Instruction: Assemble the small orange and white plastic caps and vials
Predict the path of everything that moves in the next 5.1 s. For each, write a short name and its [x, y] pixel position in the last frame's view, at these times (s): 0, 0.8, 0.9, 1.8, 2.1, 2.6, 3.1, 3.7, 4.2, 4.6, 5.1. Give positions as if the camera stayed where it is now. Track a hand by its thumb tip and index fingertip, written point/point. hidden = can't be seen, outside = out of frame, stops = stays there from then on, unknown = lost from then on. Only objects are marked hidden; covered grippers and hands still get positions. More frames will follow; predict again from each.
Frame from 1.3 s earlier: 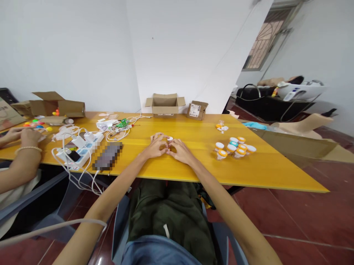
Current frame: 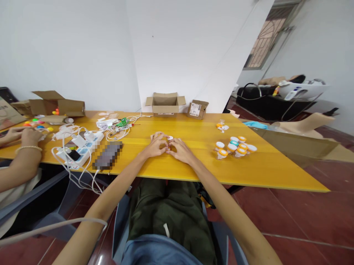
left hand: [167, 148]/[168, 151] [167, 147]/[168, 150] [166, 145]/[168, 148] [157, 140]/[159, 137] [158, 140]/[160, 137] [159, 141]/[160, 136] [159, 139]/[159, 136] [161, 139]/[157, 136] [161, 145]/[158, 139] [158, 143]/[158, 135] [158, 142]/[160, 134]
right hand: [165, 152]/[167, 150] [165, 152]/[167, 150] [165, 151]/[166, 150] [176, 143]/[172, 142] stops

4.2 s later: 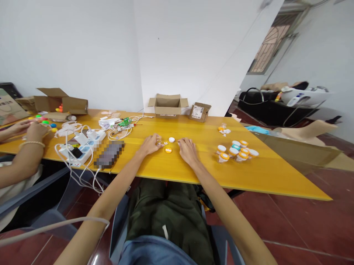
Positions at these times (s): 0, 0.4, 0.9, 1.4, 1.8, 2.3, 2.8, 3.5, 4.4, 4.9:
white round plastic cap: [171, 140] [171, 140] [171, 140] [171, 140] [173, 143] [176, 140] [172, 143] [171, 146] [170, 147] [169, 148]
left hand: [163, 146]/[160, 140] [160, 143]/[160, 136] [159, 142]/[161, 135] [161, 143]/[161, 138] [161, 140]/[160, 138] [171, 152]/[170, 148] stops
right hand: [179, 145]/[174, 143] [179, 145]/[174, 144] [178, 145]/[173, 144] [175, 145]/[168, 142] [174, 145]/[171, 147] [176, 137]/[176, 142] [172, 141]/[172, 145] [170, 145]/[171, 148] [169, 146]/[169, 149] [167, 148]/[168, 151]

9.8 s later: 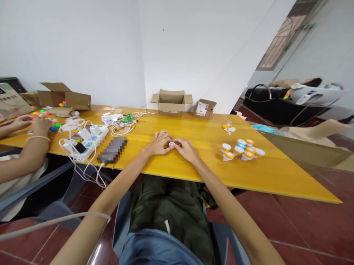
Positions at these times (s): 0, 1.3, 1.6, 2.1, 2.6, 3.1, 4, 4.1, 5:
small pale plastic disc: hidden hidden [162, 133] [162, 133] [163, 134] [167, 134] [172, 135] stops
left hand: [174, 148]/[172, 146] [161, 144]/[165, 137] [163, 143]/[162, 137] [161, 141]/[158, 143] [162, 136]/[162, 139] [170, 135]/[166, 138] [172, 137]/[171, 137] [172, 137]/[173, 137] [173, 135]/[174, 136]
right hand: [170, 144]/[168, 145] [181, 142]/[176, 141] [181, 142]/[178, 143] [181, 141]/[177, 141] [182, 139]/[177, 140] [177, 136]/[178, 139] [177, 134]/[176, 133] [176, 134]/[176, 134] [174, 136]/[174, 136]

